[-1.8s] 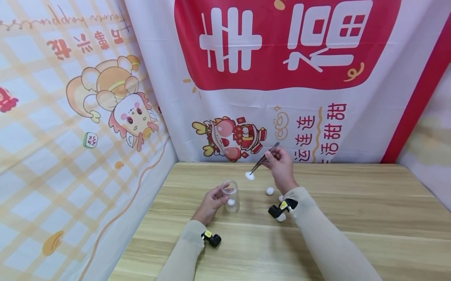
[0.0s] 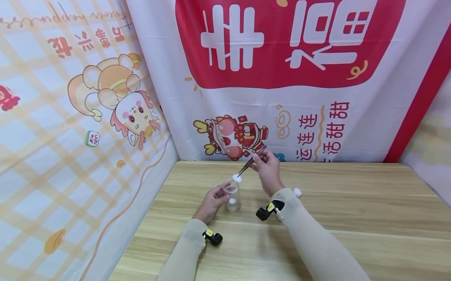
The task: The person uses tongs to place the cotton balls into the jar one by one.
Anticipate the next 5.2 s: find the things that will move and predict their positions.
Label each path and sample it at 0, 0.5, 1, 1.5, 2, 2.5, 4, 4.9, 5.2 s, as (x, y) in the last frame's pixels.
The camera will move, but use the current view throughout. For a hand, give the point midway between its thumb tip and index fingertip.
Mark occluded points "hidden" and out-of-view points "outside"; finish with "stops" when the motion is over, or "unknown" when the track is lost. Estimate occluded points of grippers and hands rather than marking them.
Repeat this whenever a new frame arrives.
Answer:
metal tweezers: (252, 161) (248, 163) (246, 166) (246, 168) (244, 171) (243, 173) (247, 170) (263, 168) (267, 169)
white cotton ball: (237, 178) (234, 179) (232, 182) (231, 186) (230, 188) (232, 196) stops
right hand: (251, 153) (249, 155) (247, 158) (245, 161) (244, 164) (242, 166) (247, 162) (263, 160) (267, 160)

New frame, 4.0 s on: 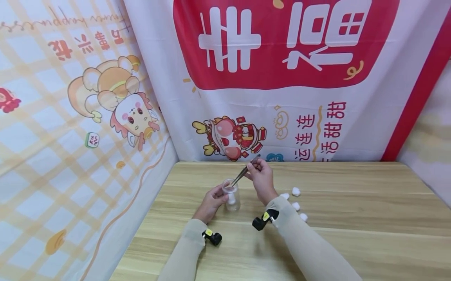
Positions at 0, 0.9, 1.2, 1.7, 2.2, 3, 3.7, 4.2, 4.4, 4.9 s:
metal tweezers: (245, 170) (261, 167) (265, 169) (271, 169) (277, 170) (280, 172) stops
right hand: (246, 162) (261, 159) (266, 160) (271, 160) (276, 161) (279, 165) stops

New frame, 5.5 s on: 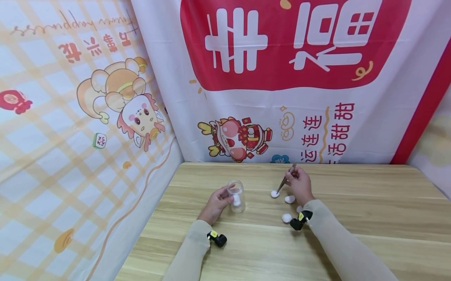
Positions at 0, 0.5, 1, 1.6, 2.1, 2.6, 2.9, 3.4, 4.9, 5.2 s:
metal tweezers: (285, 179) (285, 180) (285, 179) (284, 182) (285, 182) (286, 184) (287, 184) (288, 182) (285, 171) (284, 169)
white cotton ball: (275, 194) (274, 196) (274, 196) (273, 198) (273, 201) (275, 202) (275, 203) (276, 201) (272, 187) (270, 186)
right hand: (284, 172) (285, 172) (284, 171) (283, 174) (283, 175) (285, 176) (285, 176) (287, 174) (285, 162) (283, 160)

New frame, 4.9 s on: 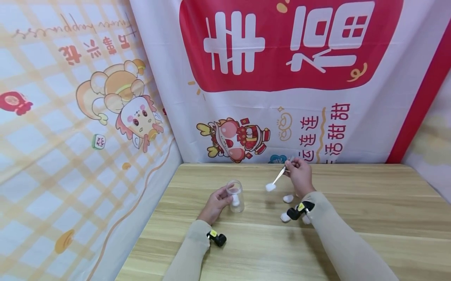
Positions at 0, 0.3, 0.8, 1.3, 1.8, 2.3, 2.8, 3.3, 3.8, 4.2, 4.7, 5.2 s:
metal tweezers: (283, 170) (282, 168) (280, 166) (277, 164) (274, 162) (270, 161) (266, 160) (262, 160) (258, 162) (254, 162) (248, 166) (244, 170)
white cotton ball: (271, 187) (268, 185) (265, 182) (262, 180) (259, 178) (255, 179) (251, 177) (246, 177) (244, 179) (241, 180) (238, 184) (238, 205)
right hand: (283, 161) (281, 160) (279, 157) (276, 155) (273, 153) (269, 153) (266, 152) (262, 152) (258, 153) (253, 155) (246, 160) (242, 164)

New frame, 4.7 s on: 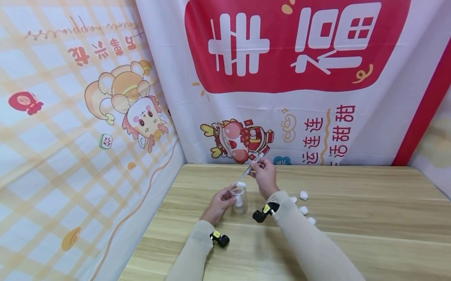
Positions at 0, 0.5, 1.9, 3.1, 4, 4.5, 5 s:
metal tweezers: (251, 167) (247, 171) (261, 172) (271, 179) (281, 182) (286, 185) (290, 191)
white cotton ball: (241, 185) (241, 206) stops
right hand: (250, 161) (245, 165) (263, 162) (271, 168) (280, 172) (285, 176) (287, 182)

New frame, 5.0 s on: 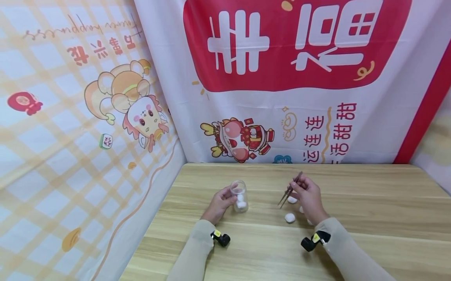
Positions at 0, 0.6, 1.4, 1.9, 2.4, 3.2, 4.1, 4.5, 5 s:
metal tweezers: (290, 190) (295, 193) (299, 197) (300, 196) (300, 198) (299, 200) (302, 197) (303, 194) (303, 189)
white cotton ball: (290, 218) (290, 218) (290, 218) (290, 218) (289, 219) (288, 221) (290, 217) (290, 213) (289, 208)
right hand: (288, 180) (292, 184) (295, 187) (296, 187) (296, 189) (296, 191) (299, 188) (300, 184) (300, 179)

